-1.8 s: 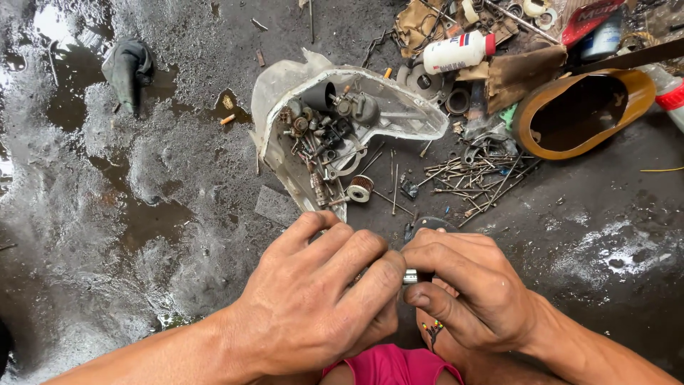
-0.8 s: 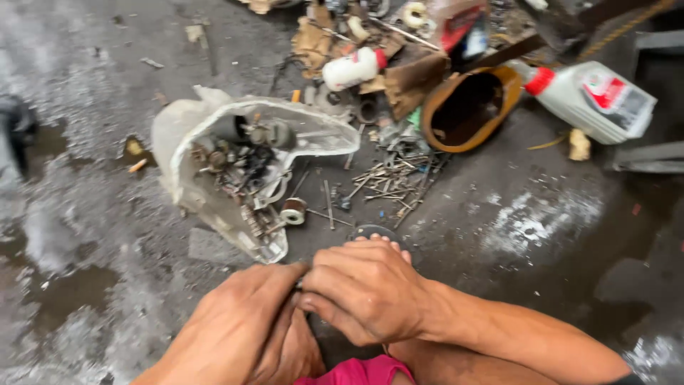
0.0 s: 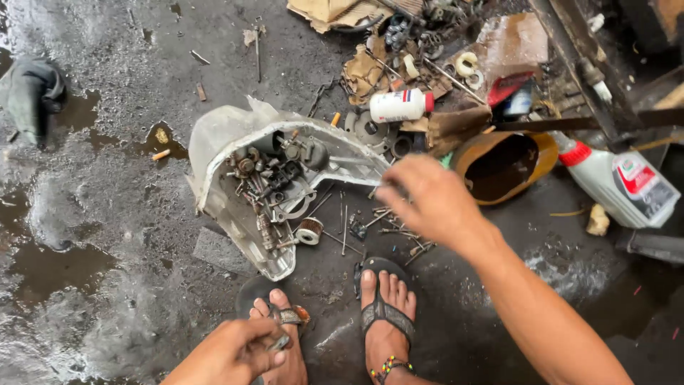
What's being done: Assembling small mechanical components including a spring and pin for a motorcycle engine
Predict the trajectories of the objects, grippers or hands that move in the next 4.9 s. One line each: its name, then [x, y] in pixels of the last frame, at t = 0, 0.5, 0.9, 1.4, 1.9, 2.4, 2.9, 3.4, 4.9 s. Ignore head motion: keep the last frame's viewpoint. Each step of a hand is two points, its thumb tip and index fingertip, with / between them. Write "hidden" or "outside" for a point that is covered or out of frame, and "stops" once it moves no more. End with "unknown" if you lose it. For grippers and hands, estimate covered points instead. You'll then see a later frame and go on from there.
small white bottle with red cap: [401, 105] [397, 165] [408, 181] [407, 151] [399, 154] stops
left hand: [283, 357]/[278, 353] [362, 310]/[379, 305] [372, 281]/[392, 268] [371, 279]/[391, 268] [369, 280]/[386, 272] [368, 280]/[383, 272] [371, 279]/[389, 266] [281, 294]/[274, 305] [280, 365]/[267, 363]
right hand: [380, 193]/[389, 184] [387, 183]/[400, 145] [401, 198]/[410, 163] [419, 143]/[430, 112] [419, 149]/[426, 132] [419, 148]/[424, 133] [413, 151]/[415, 139] [338, 274]/[346, 270] [291, 349]/[291, 330]

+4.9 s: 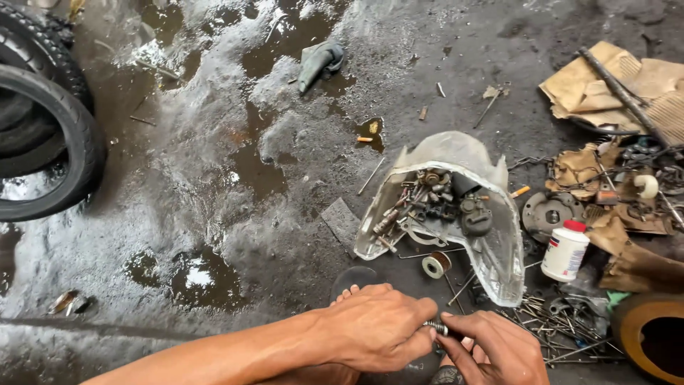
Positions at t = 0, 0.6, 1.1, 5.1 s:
small metal pin and spring assembly: [436, 327] [460, 335] [462, 338] hidden
left hand: [429, 335]/[408, 327] [451, 336]/[427, 345] [452, 345]/[433, 336] unknown
right hand: [435, 331]/[444, 317] [461, 340]/[456, 326] [469, 341]/[459, 336] unknown

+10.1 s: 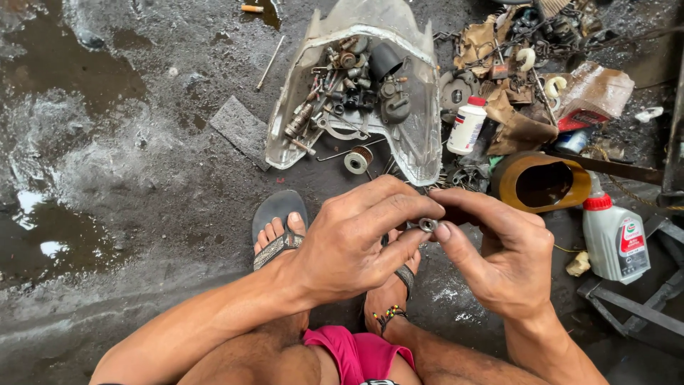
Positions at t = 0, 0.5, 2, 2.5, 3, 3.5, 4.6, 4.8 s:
small metal pin and spring assembly: [427, 225] [439, 226] [419, 228] [430, 221] [432, 226] [380, 240] [371, 262] [372, 263]
left hand: [428, 230]/[441, 210] [435, 247]/[431, 224] [419, 235]/[426, 222] [416, 231]/[428, 209] [414, 233]/[425, 210] [382, 260]/[386, 250] [368, 266]/[373, 270] [370, 272]/[367, 266]
right hand: [439, 224]/[438, 196] [455, 225]/[448, 211] [439, 234]/[439, 223] [445, 229]/[452, 219] [434, 234]/[438, 214] [384, 258]/[389, 255] [380, 267]/[384, 249] [384, 267]/[386, 242]

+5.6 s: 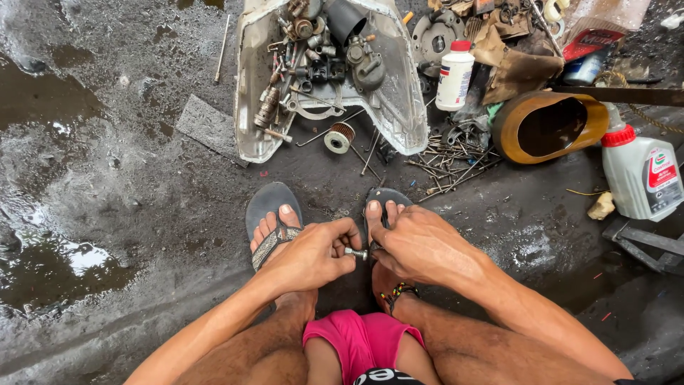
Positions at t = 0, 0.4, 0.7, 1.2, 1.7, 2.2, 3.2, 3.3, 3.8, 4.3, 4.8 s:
small white bottle with red cap: [454, 77] [454, 77] [454, 77] [454, 77] [455, 76] [465, 104] [451, 126] stops
crumpled brown cardboard piece: [517, 67] [517, 67] [517, 67] [517, 67] [517, 67] [517, 67] [508, 66] [507, 65] [512, 70] [505, 53] [527, 48]
crumpled clear plastic bag: hidden hidden hidden hidden hidden hidden hidden hidden hidden [478, 105] [513, 104]
right hand: [375, 254]/[376, 213] [373, 252]/[381, 241] [378, 246]/[377, 228] [448, 180]/[452, 152] [440, 99]/[472, 37] [457, 122]/[508, 74] [519, 87]/[516, 68] [519, 87]/[527, 58] [528, 82]/[532, 65] [507, 79]/[510, 91] [549, 83]/[537, 87]

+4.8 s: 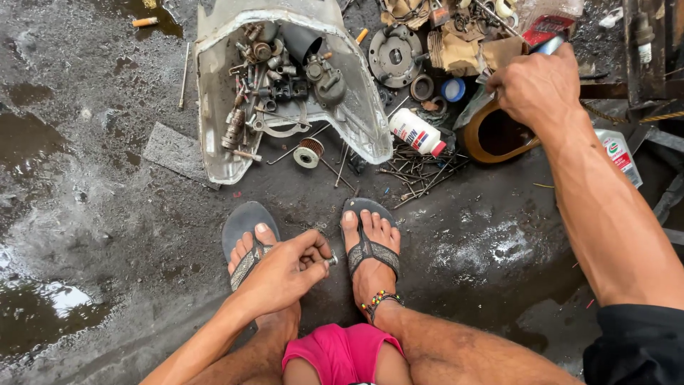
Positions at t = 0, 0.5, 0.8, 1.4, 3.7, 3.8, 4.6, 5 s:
small metal pin and spring assembly: [330, 261] [330, 260] [332, 260] [333, 261] hidden hidden hidden [209, 283]
crumpled brown cardboard piece: [481, 53] [476, 46] [464, 39] [478, 45] outside stops
crumpled clear plastic bag: [473, 107] [464, 87] [457, 88] [456, 94] [449, 100] [449, 100] hidden hidden
left hand: [318, 269]/[325, 262] [318, 268]/[324, 261] [321, 269]/[326, 261] [332, 268]/[331, 264] unknown
right hand: [503, 85]/[493, 90] [517, 78]/[506, 83] [513, 68]/[509, 51] [463, 74]/[474, 62] [439, 17]/[448, 6] [444, 12]/outside [429, 76]/[430, 83] [434, 90]/[427, 93]

